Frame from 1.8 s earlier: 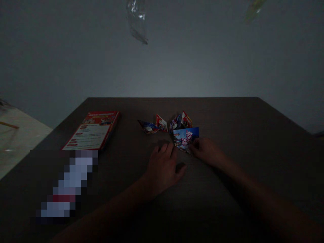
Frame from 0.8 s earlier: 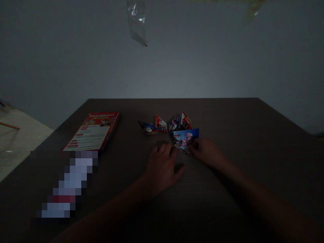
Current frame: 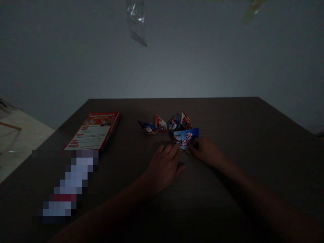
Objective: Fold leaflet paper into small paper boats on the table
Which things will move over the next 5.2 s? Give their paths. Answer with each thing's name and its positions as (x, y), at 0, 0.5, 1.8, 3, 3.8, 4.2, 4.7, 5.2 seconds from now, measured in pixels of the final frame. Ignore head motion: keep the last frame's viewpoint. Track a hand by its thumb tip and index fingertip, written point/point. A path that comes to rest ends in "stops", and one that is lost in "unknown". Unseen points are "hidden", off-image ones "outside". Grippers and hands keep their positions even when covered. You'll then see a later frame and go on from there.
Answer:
colorful folded leaflet: (186, 139) (184, 139) (185, 139) (187, 142) (188, 140) (186, 144) (185, 150) (188, 158)
left hand: (185, 166)/(182, 152) (185, 165)/(183, 154) (184, 166)/(182, 155) (187, 166)/(183, 154) (179, 155)/(178, 149) (173, 148)/(171, 143) (174, 148)/(171, 147) (176, 151)/(177, 148)
right hand: (190, 146)/(192, 150) (190, 146)/(192, 149) (185, 149)/(193, 151) (203, 163)/(207, 156) (196, 141)/(198, 144) (194, 144)/(201, 149) (195, 147)/(200, 151) (198, 154)/(193, 150)

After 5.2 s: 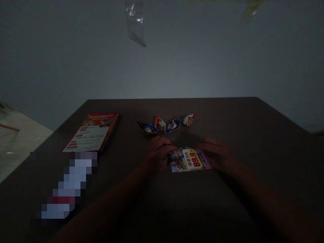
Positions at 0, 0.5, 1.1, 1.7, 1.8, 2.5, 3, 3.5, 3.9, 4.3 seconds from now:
colorful folded leaflet: (188, 159) (185, 156) (183, 148) (184, 146) (184, 145) (182, 144) stops
left hand: (176, 152)/(177, 149) (171, 160)/(179, 155) (174, 157)/(174, 154) (174, 153)/(170, 153) stops
right hand: (198, 155)/(193, 151) (194, 162)/(185, 153) (192, 158)/(184, 153) (191, 152)/(185, 146) (191, 152)/(186, 147) (189, 149)/(194, 153) (188, 147)/(194, 153) (187, 147)/(194, 152) (178, 150)/(194, 149) (178, 150)/(194, 149)

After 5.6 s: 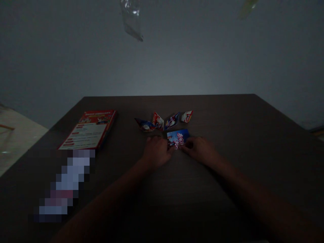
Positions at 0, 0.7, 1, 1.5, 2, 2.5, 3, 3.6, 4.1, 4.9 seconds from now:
colorful folded leaflet: (178, 140) (176, 139) (174, 139) (174, 139) (177, 140) (178, 146) (178, 147) (178, 145) (179, 146) (180, 141)
left hand: (174, 147)/(166, 149) (174, 148)/(166, 150) (170, 149)/(164, 153) (163, 147)/(161, 144) (171, 143)/(169, 144) (168, 145)/(167, 143) (171, 149)/(169, 151) (172, 146)/(171, 148) stops
right hand: (180, 146)/(186, 149) (178, 145)/(187, 149) (178, 145)/(187, 149) (179, 145)/(187, 150) (181, 143)/(184, 136) (186, 153)/(181, 151) (183, 160)/(179, 158) (181, 162)/(178, 157) (182, 160)/(177, 154) (183, 150)/(183, 154)

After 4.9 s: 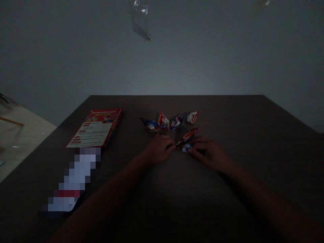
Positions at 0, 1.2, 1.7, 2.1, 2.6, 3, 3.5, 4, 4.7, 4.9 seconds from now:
colorful folded leaflet: (186, 142) (191, 137) stops
left hand: (175, 147)/(174, 148) (191, 163)/(191, 147) (190, 163)/(188, 147) (193, 167)/(187, 149) (193, 168)/(187, 148) (194, 168)/(187, 149) (193, 169)/(185, 152) (194, 169)/(185, 152) (186, 159)/(180, 146) (183, 156)/(179, 143)
right hand: (189, 151)/(189, 155) (192, 141)/(194, 148) (193, 141)/(195, 148) (193, 141)/(195, 148) stops

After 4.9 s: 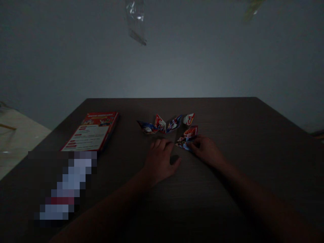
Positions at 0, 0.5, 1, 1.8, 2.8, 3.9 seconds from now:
left hand: (180, 159)/(176, 145) (181, 160)/(177, 147) (181, 159)/(178, 147) (183, 160)/(183, 148) (183, 159)/(181, 149) (183, 161)/(181, 150)

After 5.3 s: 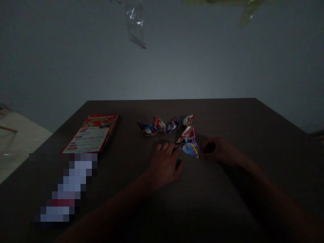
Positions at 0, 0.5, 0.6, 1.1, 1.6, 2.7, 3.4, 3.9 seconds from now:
colorful folded leaflet: (188, 144) (189, 153) (189, 155) (188, 157) (186, 158) (184, 159) stops
left hand: (183, 162)/(182, 151) (182, 162)/(179, 155) (182, 160)/(179, 155) (180, 159)/(180, 150) (176, 158)/(182, 149) (186, 170)/(187, 156) stops
right hand: (202, 156)/(203, 153) (196, 142)/(198, 140) (196, 142)/(196, 136) (194, 143)/(193, 140) (195, 146)/(192, 145) (192, 163)/(185, 156) (192, 170)/(185, 158) (192, 170)/(185, 159)

